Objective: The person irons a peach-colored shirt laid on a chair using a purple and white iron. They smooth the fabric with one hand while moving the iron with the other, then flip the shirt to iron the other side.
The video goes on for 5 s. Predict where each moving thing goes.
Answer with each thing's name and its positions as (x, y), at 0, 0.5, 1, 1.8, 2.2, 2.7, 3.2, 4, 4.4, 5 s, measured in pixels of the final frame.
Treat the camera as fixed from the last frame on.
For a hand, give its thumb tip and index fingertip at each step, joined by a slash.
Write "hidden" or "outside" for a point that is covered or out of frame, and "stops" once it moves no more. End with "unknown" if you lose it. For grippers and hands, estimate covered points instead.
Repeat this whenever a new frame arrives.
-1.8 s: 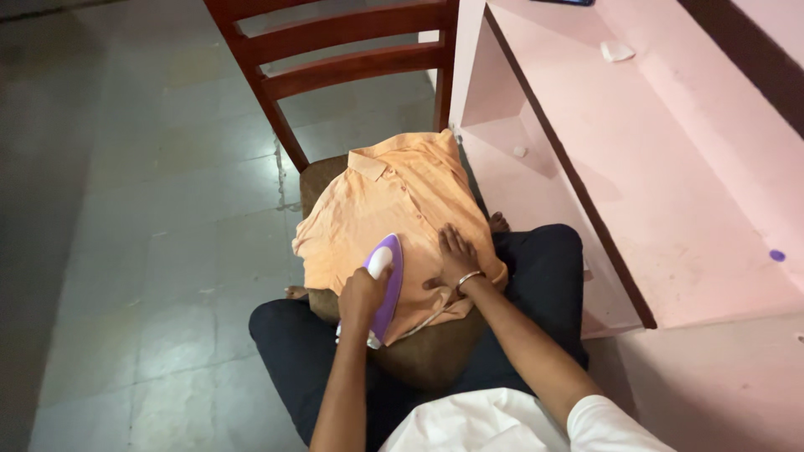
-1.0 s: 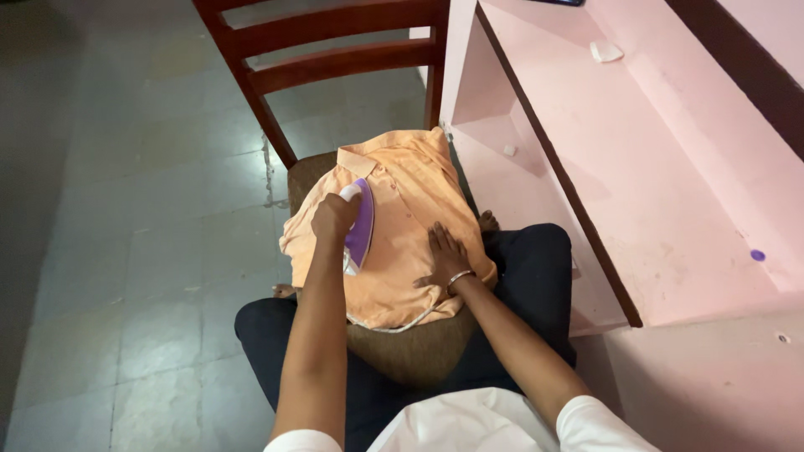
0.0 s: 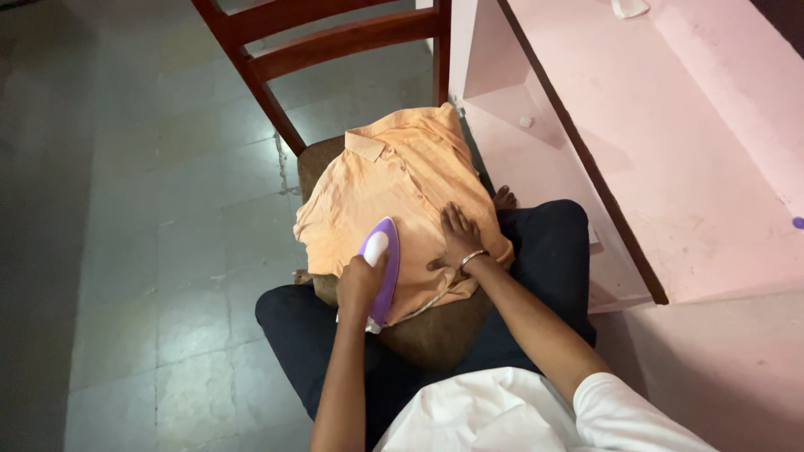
purple and white iron: (379, 271) (374, 249) (363, 217) (387, 273) (389, 264) (385, 227) (382, 206) (389, 267) (388, 254) (389, 258)
left hand: (386, 252)/(365, 266) (378, 225)/(359, 240) (367, 189)/(347, 203) (400, 261)/(377, 270) (399, 247)/(379, 259) (393, 204)/(370, 211) (387, 181)/(368, 187) (397, 250)/(378, 260) (397, 233)/(375, 246) (401, 244)/(381, 254)

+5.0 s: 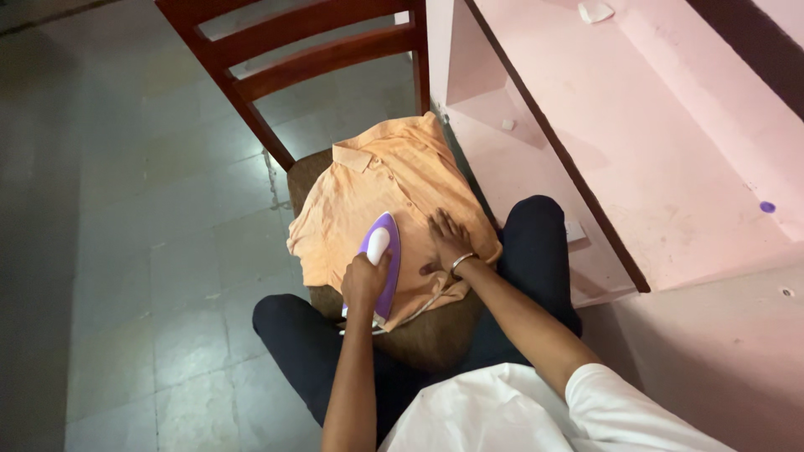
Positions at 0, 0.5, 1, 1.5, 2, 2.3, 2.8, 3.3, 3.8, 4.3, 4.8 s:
purple and white iron: (379, 265) (380, 261) (377, 253) (462, 207) (639, 134) (644, 151) (641, 151) (622, 154) stops
peach shirt: (394, 208) (394, 208) (394, 208) (394, 208) (394, 208) (394, 208) (394, 208) (383, 214) (384, 207) (378, 222) (377, 229)
left hand: (390, 250)/(371, 261) (391, 255)/(373, 266) (403, 248)/(388, 255) (456, 250)/(454, 239) (391, 272)/(380, 261) (332, 263)/(310, 251) (326, 260)/(296, 256) (303, 260)/(299, 261) (256, 229)/(252, 226) (223, 266)/(218, 269) (289, 256)/(266, 243)
right hand: (422, 275)/(431, 215) (423, 272)/(432, 214) (408, 245)/(418, 247) (476, 195)/(473, 197) (639, 128)/(661, 126) (656, 144)/(678, 140) (644, 133)/(696, 108) (447, 227)/(455, 224) (431, 239)/(436, 240) (385, 293)/(388, 294) (443, 214)/(458, 200)

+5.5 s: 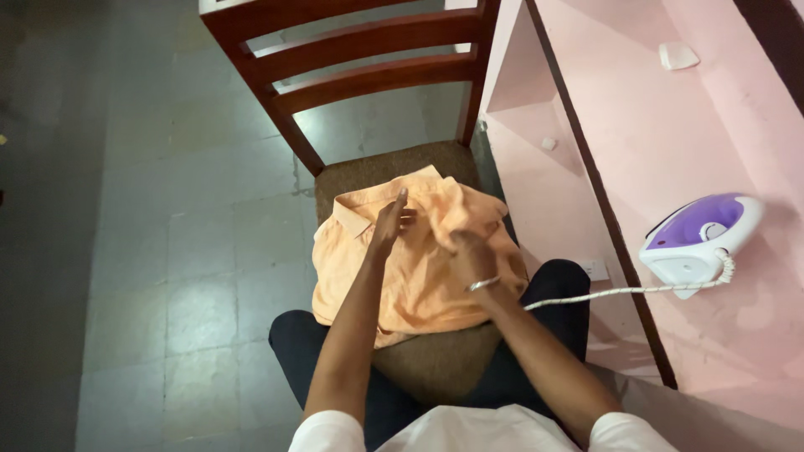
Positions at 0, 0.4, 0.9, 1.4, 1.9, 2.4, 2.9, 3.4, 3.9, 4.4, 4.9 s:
peach shirt: (418, 257) (414, 259) (413, 255) (409, 225) (410, 236) (409, 237) (382, 237) (404, 243) (404, 245) (406, 248) (410, 246)
left hand: (405, 195)/(409, 206) (388, 206)/(389, 200) (357, 174)/(358, 170) (303, 131)/(304, 110) (328, 221)/(298, 220) (310, 272)/(306, 276) (205, 267)/(201, 272) (376, 255)/(366, 256) (352, 256)/(351, 257) (367, 267)/(352, 263) (369, 267)/(354, 262)
right hand: (451, 247)/(450, 237) (447, 289)/(453, 251) (466, 256)/(470, 233) (533, 190)/(539, 176) (463, 301)/(466, 274) (456, 300)/(465, 274) (425, 298)/(433, 276) (417, 320)/(427, 293) (479, 247)/(503, 235) (509, 296)/(524, 282) (566, 220)/(568, 219)

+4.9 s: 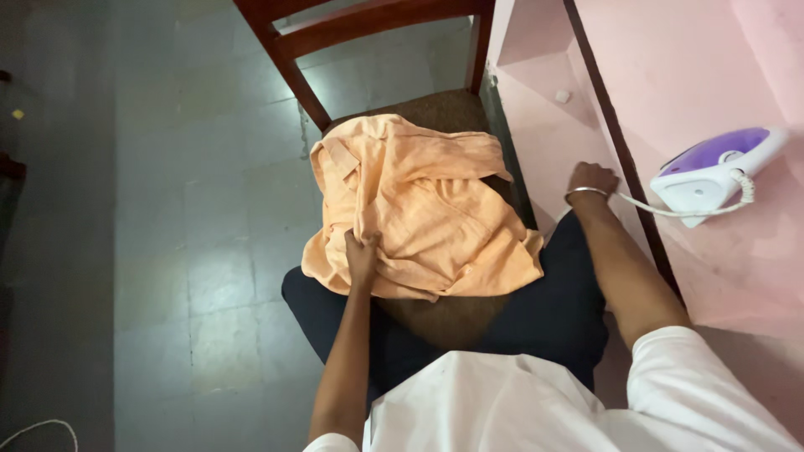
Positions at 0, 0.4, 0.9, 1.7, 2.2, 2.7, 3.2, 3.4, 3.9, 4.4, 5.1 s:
peach shirt: (418, 211) (416, 212) (413, 214) (412, 206) (418, 207) (401, 221) (407, 224) (407, 233) (410, 225) stops
left hand: (377, 232)/(361, 228) (378, 229)/(371, 231) (391, 233)/(389, 227) (394, 235)/(373, 225) (388, 301)/(379, 291) (82, 371)/(94, 375) (319, 275)/(309, 274) (390, 221)/(401, 239) (372, 182)/(372, 190) (349, 143)/(342, 140) (332, 149)/(336, 150)
right hand: (579, 183)/(581, 181) (551, 190)/(560, 173) (494, 169)/(495, 165) (483, 165)/(496, 156) (508, 270)/(507, 253) (621, 219)/(619, 203) (433, 343)/(438, 339) (416, 356)/(426, 355) (435, 369)/(421, 354) (440, 374)/(406, 343) (426, 375)/(393, 330)

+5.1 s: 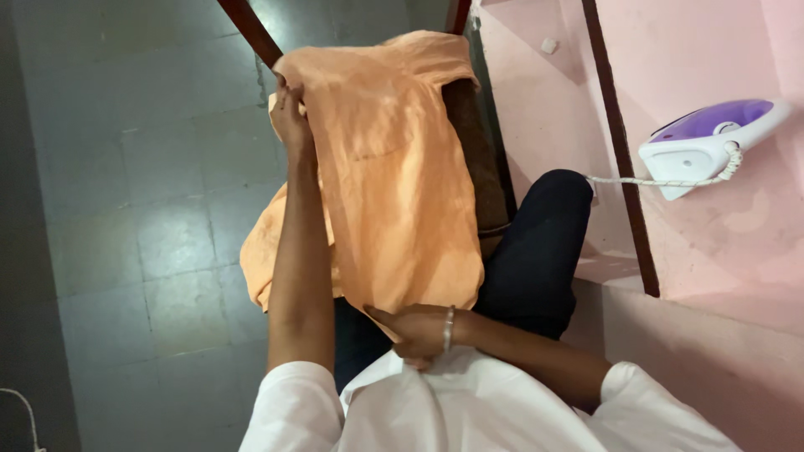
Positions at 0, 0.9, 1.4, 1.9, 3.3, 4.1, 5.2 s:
purple and white iron: (706, 147) (706, 147) (706, 147) (706, 147) (706, 147) (706, 147) (722, 120)
peach shirt: (383, 178) (380, 179) (379, 185) (381, 187) (384, 196) stops
left hand: (295, 91)/(301, 93) (332, 165)/(311, 161) (365, 268)/(350, 269) (391, 306)/(366, 333) (329, 101)/(326, 107) (370, 144)/(340, 114) (402, 221)/(358, 172)
right hand: (404, 345)/(369, 298) (480, 253)/(489, 232) (479, 202)/(486, 188) (490, 202)/(486, 189) (397, 320)/(386, 283) (395, 315)/(386, 281) (738, 111)/(790, 71)

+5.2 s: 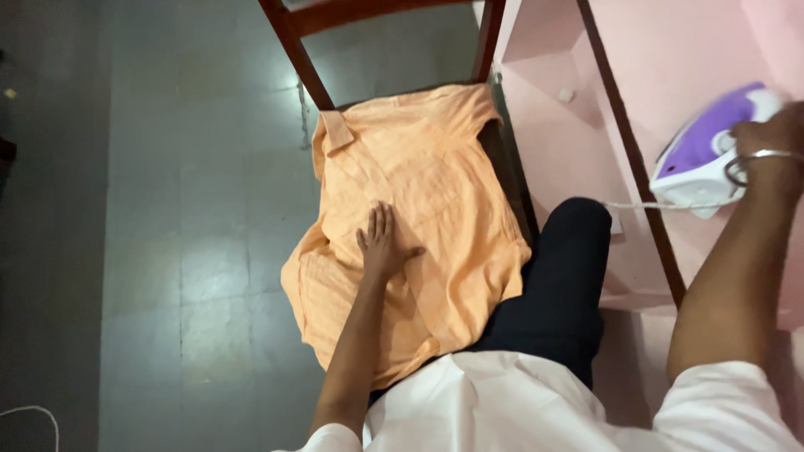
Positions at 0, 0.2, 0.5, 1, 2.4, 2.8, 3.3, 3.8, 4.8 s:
purple and white iron: (714, 153) (636, 116) (455, 187) (436, 235) (393, 191) (397, 191) (432, 217) (446, 233) (408, 180)
right hand: (725, 142)/(765, 108) (649, 122)/(676, 75) (460, 172)/(455, 144) (429, 231)/(430, 203) (391, 173)/(382, 152) (395, 173)/(388, 152) (427, 206)/(423, 181) (443, 232)/(442, 202) (408, 158)/(403, 139)

